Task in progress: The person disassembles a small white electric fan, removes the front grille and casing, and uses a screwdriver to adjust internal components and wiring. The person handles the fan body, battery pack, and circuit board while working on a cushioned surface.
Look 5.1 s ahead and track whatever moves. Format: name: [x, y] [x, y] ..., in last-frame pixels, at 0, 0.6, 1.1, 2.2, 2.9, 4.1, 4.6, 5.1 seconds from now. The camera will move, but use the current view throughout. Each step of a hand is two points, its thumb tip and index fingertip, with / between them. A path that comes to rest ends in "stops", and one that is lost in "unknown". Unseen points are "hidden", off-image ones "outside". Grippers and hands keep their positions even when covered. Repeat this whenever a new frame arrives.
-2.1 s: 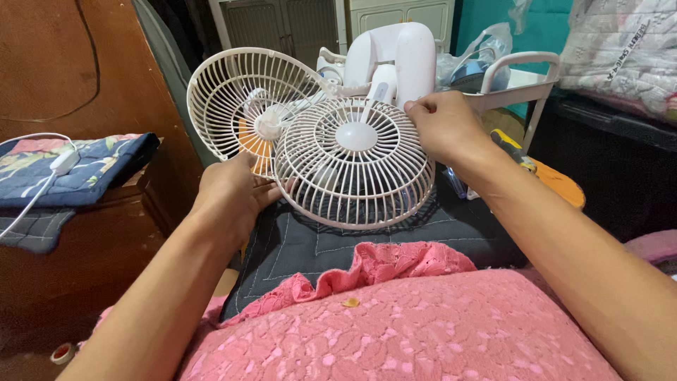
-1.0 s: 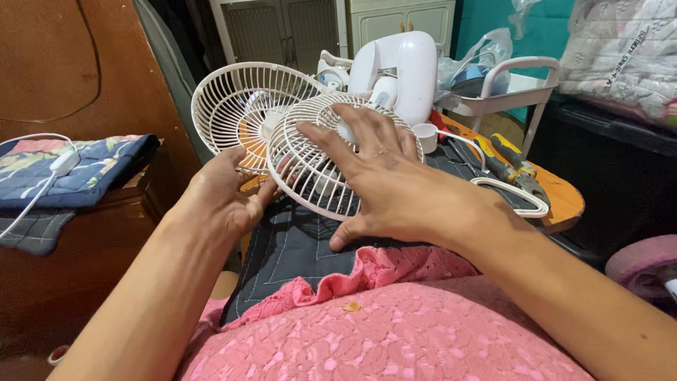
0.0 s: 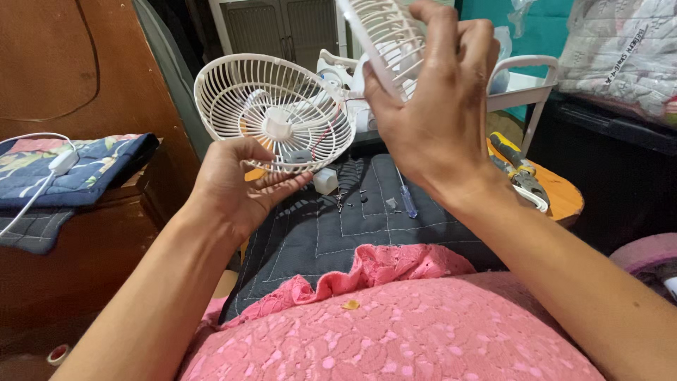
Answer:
white electric fan body with front grille: [389, 58] [374, 47] [340, 66] [357, 108] [348, 103] [338, 105] [338, 107] [331, 109]
white rear fan grille with motor: [273, 114] [277, 116] [268, 106] [242, 96] [238, 111] [274, 154] [268, 156] [256, 162]
left hand: [265, 154]/[274, 143] [278, 147]/[288, 129] [268, 121]/[284, 125] [252, 127]/[223, 119] [252, 139]/[244, 126] [255, 97]/[285, 106] [243, 113]/[266, 116] [226, 126]/[254, 123]
right hand: [375, 79]/[413, 18] [326, 61]/outside [292, 94]/[362, 41] [387, 98]/[418, 109] [409, 127]/[407, 107] [408, 109]/[405, 108] [423, 106]/[427, 120] [396, 101]/[407, 120]

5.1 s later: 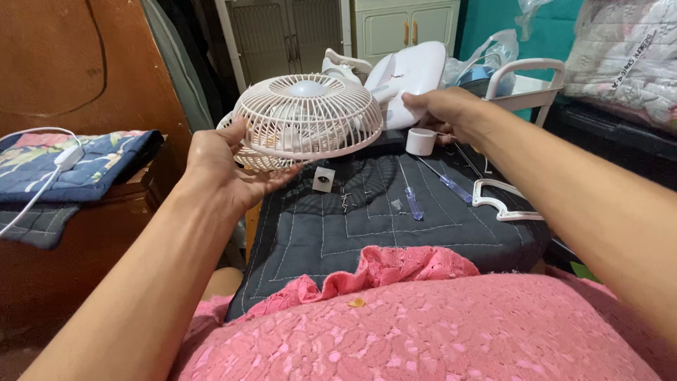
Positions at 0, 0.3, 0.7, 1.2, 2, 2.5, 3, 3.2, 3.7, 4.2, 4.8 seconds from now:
white electric fan body with front grille: [338, 108] [337, 108] [332, 108] [318, 109] [326, 110] [326, 111] [325, 111] [326, 112] [324, 111] stops
white rear fan grille with motor: [264, 159] [264, 163] [264, 161] [253, 163] [261, 165] [261, 168] [260, 171] [261, 173] [258, 169] [257, 168] [264, 161]
white round plastic cap: [421, 141] [421, 141] [421, 141] [421, 141] [441, 138] [446, 142] stops
small white plastic cube: [324, 180] [324, 180] [324, 180] [324, 180] [324, 180] [324, 180] [324, 180] [324, 180] [317, 194] stops
left hand: [236, 123]/[262, 121] [234, 127]/[260, 125] [225, 122]/[254, 120] [204, 136]/[232, 130] [217, 128]/[246, 123] [219, 135]/[245, 126] [218, 140]/[244, 129] [220, 138]/[247, 131] [217, 137]/[242, 130] [214, 135]/[240, 128] [208, 139]/[228, 129]
right hand: [404, 100]/[414, 119] [401, 92]/[406, 101] [401, 92]/[404, 99] [401, 93]/[411, 112] [433, 137]/[456, 128] [367, 188]/[363, 173] [345, 201]/[342, 193] [348, 186]/[343, 172] [383, 145]/[382, 145] [363, 158]/[372, 135] [384, 144]/[392, 132]

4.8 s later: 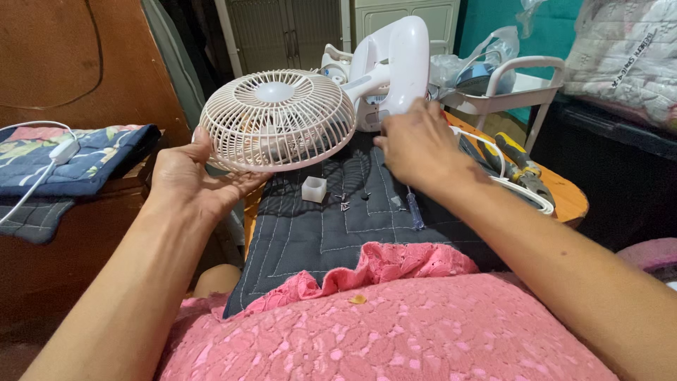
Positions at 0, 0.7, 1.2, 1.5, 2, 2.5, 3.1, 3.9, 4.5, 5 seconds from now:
white electric fan body with front grille: [319, 103] [317, 105] [313, 104] [313, 104] [310, 103] [306, 100] [293, 104] [294, 105] [309, 111] [318, 113]
white rear fan grille with motor: [259, 157] [258, 159] [258, 155] [257, 155] [254, 153] [253, 151] [246, 152] [245, 155] [262, 153] [271, 147]
black battery pack: hidden hidden hidden hidden [371, 150] [371, 150] [370, 145] [369, 138] [429, 123] [433, 130]
black battery pack: hidden hidden hidden hidden [373, 170] [373, 170] hidden hidden [410, 136] [410, 140]
left hand: [202, 134]/[223, 124] [201, 136]/[219, 124] [197, 136]/[215, 125] [196, 136]/[216, 124] [192, 137]/[213, 126] [190, 148]/[205, 126] [181, 149]/[197, 130] [184, 154]/[196, 132] [196, 149]/[213, 129] [213, 135]/[227, 128]
right hand: [381, 141]/[389, 129] [329, 156]/[322, 138] [348, 158]/[344, 148] [375, 161]/[362, 152] [390, 135]/[412, 133] [396, 130]/[391, 129] [368, 135]/[392, 115] [354, 157]/[387, 152] [415, 146]/[457, 160] [418, 151]/[443, 160]

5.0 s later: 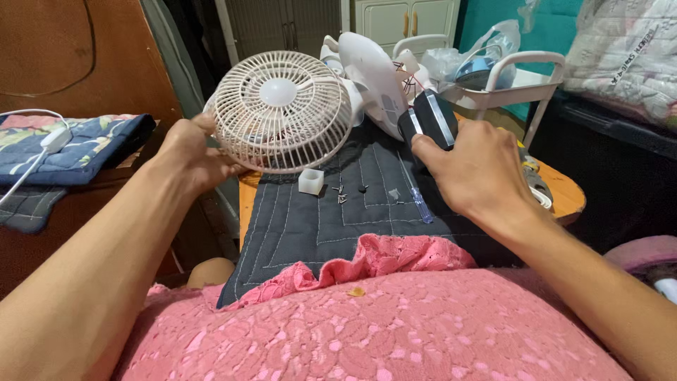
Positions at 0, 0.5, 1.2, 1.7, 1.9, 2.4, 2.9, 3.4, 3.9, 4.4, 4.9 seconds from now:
white electric fan body with front grille: [317, 102] [320, 102] [324, 101] [336, 99] [330, 94] [324, 98] [326, 98] [333, 95] stops
white rear fan grille with motor: [270, 135] [270, 129] [270, 128] [288, 131] [286, 128] [278, 127] [284, 125] [290, 114] [301, 55] stops
black battery pack: [434, 119] [428, 131] [421, 139] [420, 142] [419, 141] [418, 141] [415, 142] [407, 146] [407, 148] [404, 146] [393, 150]
black battery pack: [410, 129] [405, 141] [398, 150] [397, 153] [396, 152] [393, 150] [392, 152] [382, 155] [382, 157] [380, 154] [368, 162]
left hand: [210, 122]/[224, 116] [216, 108]/[205, 116] [263, 103]/[257, 120] [275, 104]/[274, 111] [268, 102]/[269, 104] [219, 116]/[258, 107] [247, 99]/[254, 107] [251, 98]/[263, 97] [256, 100]/[237, 112] [332, 145]/[296, 70] [306, 137]/[312, 80]
right hand: [418, 139]/[443, 149] [413, 152]/[443, 159] [406, 161]/[437, 162] [405, 166]/[443, 169] [404, 165]/[443, 169] [403, 164]/[439, 167] [400, 164]/[438, 167] [394, 169]/[429, 170] [393, 170]/[428, 167] [392, 170]/[428, 166] [381, 178]/[412, 169]

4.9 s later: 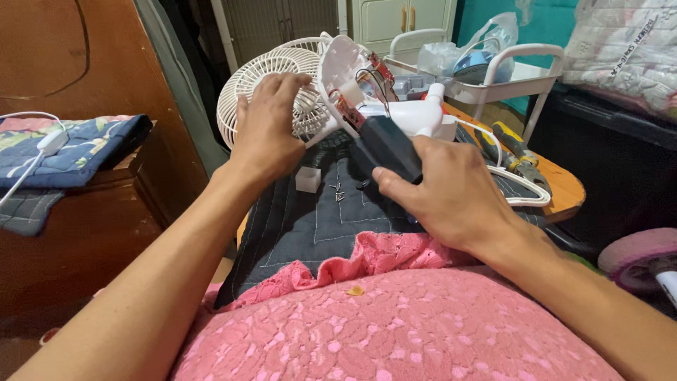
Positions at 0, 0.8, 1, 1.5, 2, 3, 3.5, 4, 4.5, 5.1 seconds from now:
white electric fan body with front grille: [330, 95] [329, 97] [330, 96] [329, 94] [334, 89] [342, 89] [351, 81] [373, 83] stops
black battery pack: [389, 148] [372, 170] [370, 166] [380, 174] stops
black battery pack: [365, 161] [357, 190] [368, 197] [377, 200] stops
left hand: [302, 136]/[308, 79] [315, 131]/[303, 90] [302, 119]/[293, 75] [337, 110]/[345, 128] [324, 115]/[338, 99] [331, 112]/[351, 101] [336, 109]/[352, 93] [344, 98]/[361, 91] [331, 92]/[354, 96] [334, 93]/[357, 95]
right hand: [377, 177]/[409, 167] [365, 200]/[397, 176] [358, 175]/[395, 161] [414, 120]/[429, 135] [414, 97]/[424, 115] [418, 81]/[409, 107] [430, 87]/[417, 108] [448, 92]/[432, 101] [436, 96]/[417, 98] [451, 87]/[418, 113]

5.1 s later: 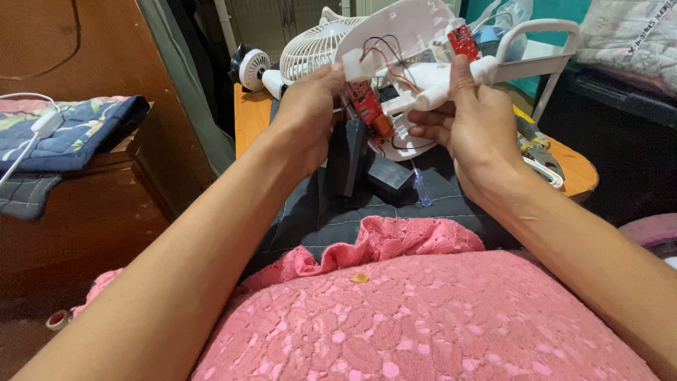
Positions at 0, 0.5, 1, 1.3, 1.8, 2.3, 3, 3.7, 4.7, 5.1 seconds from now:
white electric fan body with front grille: [381, 58] [376, 61] [378, 59] [378, 59] [374, 62] [372, 61] [367, 61] [367, 61] [364, 53] [367, 53]
black battery pack: [347, 157] [347, 157] [341, 183] [341, 186] [338, 184] [346, 154] [366, 145] [380, 132] [385, 108] [387, 109]
black battery pack: [389, 178] [389, 178] [384, 171] [388, 173] [378, 169] [367, 170] [358, 175] stops
left hand: [339, 70]/[362, 72] [342, 69]/[363, 76] [387, 155]/[368, 136] [389, 158]/[366, 135] [376, 147]/[345, 137] [359, 123]/[324, 124] [378, 109]/[332, 126] [328, 111]/[327, 122] [346, 89]/[331, 64] [342, 83]/[318, 49]
right hand: [466, 61]/[429, 90] [388, 133]/[415, 166] [368, 190]/[392, 164] [377, 187]/[399, 168] [368, 187]/[406, 174] [351, 192]/[395, 187] [343, 190]/[386, 136] [370, 159]/[416, 165] [380, 129]/[409, 144] [379, 132]/[413, 131]

